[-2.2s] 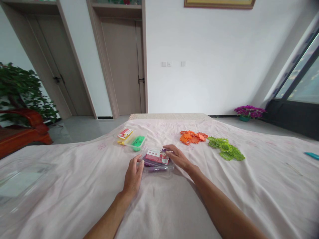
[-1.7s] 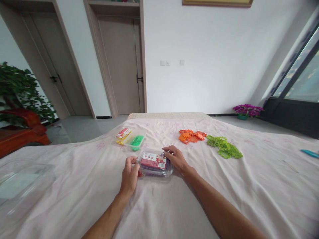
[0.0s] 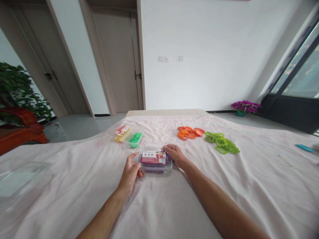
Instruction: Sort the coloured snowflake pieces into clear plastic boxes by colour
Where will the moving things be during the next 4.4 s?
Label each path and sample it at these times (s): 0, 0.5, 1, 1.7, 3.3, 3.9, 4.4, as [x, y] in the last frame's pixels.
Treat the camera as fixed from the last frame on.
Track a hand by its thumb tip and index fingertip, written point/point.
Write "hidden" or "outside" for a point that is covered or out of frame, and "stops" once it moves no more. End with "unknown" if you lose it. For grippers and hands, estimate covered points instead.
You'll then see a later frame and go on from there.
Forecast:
labelled clear box of purple pieces: [155, 161] [156, 161] [162, 146] [152, 135] stops
large clear plastic container: [18, 193] [18, 193] [18, 193] [18, 193] outside [31, 196] [96, 168]
clear lid with white label: [14, 183] [14, 183] [14, 183] [14, 183] [7, 184] [54, 168] [100, 155]
left hand: [142, 163]/[138, 154] [144, 161]/[143, 154] [143, 161]/[138, 152] [143, 161]/[141, 153] outside [28, 177]/[37, 172] [84, 158]/[87, 157]

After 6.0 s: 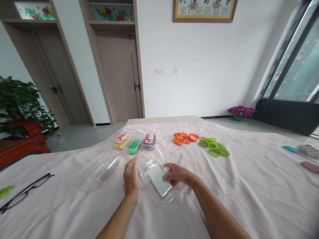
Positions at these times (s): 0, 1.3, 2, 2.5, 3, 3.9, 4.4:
small clear plastic box: [151, 166] [147, 166] [146, 168] [143, 168] [142, 170] [149, 175] [150, 174]
clear lid with white label: [159, 181] hidden [178, 139] [182, 139] [185, 148] stops
pile of orange snowflake pieces: [185, 138] [185, 138] [178, 148] [177, 164] stops
left hand: [136, 163]/[137, 158] [135, 160]/[136, 159] [134, 160]/[135, 158] [133, 160]/[135, 158] [133, 160]/[134, 159] [134, 169]/[139, 172] [153, 176]/[153, 169]
right hand: [163, 178]/[162, 169] [193, 134]/[191, 132] [187, 143]/[183, 144] [189, 140]/[184, 138] [194, 142]/[193, 139] [175, 158]/[173, 159] [176, 158]/[174, 155]

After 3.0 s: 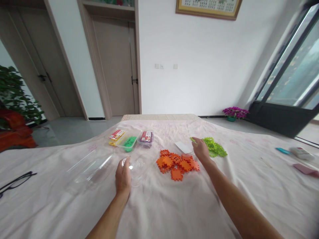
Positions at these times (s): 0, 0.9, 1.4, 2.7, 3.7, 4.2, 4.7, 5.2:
small clear plastic box: [138, 170] [146, 176] [147, 175] [153, 177] [142, 167] [142, 169] [149, 170] [150, 171]
solid orange snowflake piece: hidden hidden [170, 160] [146, 175] [139, 167] [137, 170] [146, 173] [145, 173]
solid red-orange snowflake piece: [177, 174] [177, 174] [177, 174] [177, 174] [173, 174] [170, 169] [171, 164] [155, 166]
left hand: [128, 159]/[130, 157] [130, 170]/[135, 173] [151, 177]/[150, 170] [146, 172]/[143, 164] [144, 172]/[143, 175] [128, 164]/[127, 154] [138, 167]/[137, 158] [139, 167]/[138, 158]
right hand: [193, 142]/[192, 138] [173, 158]/[171, 159] [174, 157]/[173, 155] [169, 155]/[165, 152] [171, 171]/[172, 169] [172, 162]/[172, 163] [169, 155]/[168, 156] [162, 161]/[161, 164]

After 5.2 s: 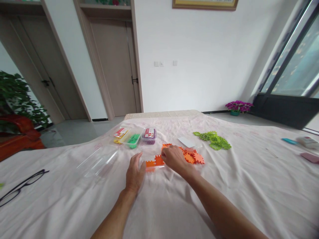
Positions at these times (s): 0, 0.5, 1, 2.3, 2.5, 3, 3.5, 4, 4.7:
solid red-orange snowflake piece: [159, 160] [155, 165] [159, 167] [160, 164] [160, 164] [160, 164] [160, 164] [160, 164] hidden
solid orange snowflake piece: hidden hidden hidden [159, 145] [149, 154] [147, 163] stops
openwork red-orange snowflake piece: hidden hidden hidden hidden hidden hidden [174, 150] [168, 144] [160, 161]
right hand: [166, 155]/[165, 158] [155, 158]/[156, 159] [153, 160]/[161, 167] [164, 146]/[163, 141] [156, 153]/[154, 148] [175, 146]/[173, 144] [176, 152]/[175, 151] [171, 142]/[170, 139] [177, 152]/[175, 148]

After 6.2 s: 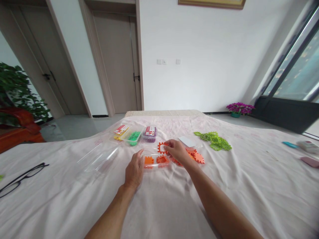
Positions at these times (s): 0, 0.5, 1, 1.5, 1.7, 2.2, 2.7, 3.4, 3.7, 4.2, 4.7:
square-frame orange snowflake piece: [162, 147] [150, 160] [149, 159] [149, 159] [149, 159] [149, 159] [149, 159] [149, 159] [149, 159] hidden hidden
openwork red-orange snowflake piece: hidden hidden [174, 150] [173, 143] [168, 145] [160, 158] stops
solid orange snowflake piece: hidden hidden hidden hidden hidden hidden hidden [189, 147] [166, 146] [148, 159] [148, 159]
left hand: [142, 157]/[144, 150] [145, 158]/[147, 152] [146, 160]/[148, 164] [146, 159]/[148, 157] [146, 159]/[148, 156] [146, 159]/[148, 156] [143, 158]/[145, 152] [143, 158]/[145, 153] [143, 158]/[144, 150] [146, 159]/[147, 153] [146, 159]/[148, 162]
right hand: [166, 147]/[164, 146] [163, 149]/[159, 143] [176, 154]/[174, 152] [177, 140]/[177, 140] [171, 141]/[171, 141] [177, 146]/[174, 145] [186, 158]/[183, 151] [193, 141]/[189, 139] [172, 143]/[169, 141] [163, 148]/[159, 144] [183, 152]/[181, 149]

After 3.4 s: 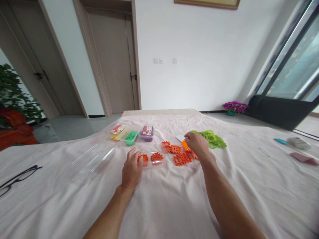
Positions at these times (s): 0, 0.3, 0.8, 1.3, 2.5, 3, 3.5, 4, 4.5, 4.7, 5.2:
solid orange snowflake piece: [185, 145] [163, 145] [145, 159] [145, 158] [145, 159] [145, 159] [143, 157] [140, 157] [142, 158] hidden hidden
openwork red-orange snowflake piece: hidden hidden hidden hidden [172, 142] [155, 155] stops
openwork red-orange snowflake piece: hidden hidden hidden hidden hidden hidden [165, 145] [166, 147] [152, 145] [143, 156] [145, 157]
left hand: [140, 158]/[141, 152] [140, 158]/[141, 149] [143, 158]/[144, 153] [143, 159]/[145, 161] [142, 159]/[145, 160] [142, 159]/[145, 160] [140, 158]/[143, 153] [139, 157]/[138, 148] [141, 158]/[140, 147] [140, 157]/[140, 148] [144, 159]/[147, 160]
right hand: [189, 139]/[186, 137] [169, 142]/[166, 140] [160, 148]/[155, 143] [180, 150]/[177, 148] [178, 140]/[177, 140] [169, 143]/[166, 144] [167, 151]/[165, 145] [168, 150]/[168, 150] [155, 150]/[155, 150] [149, 158]/[145, 154] [170, 148]/[168, 143]

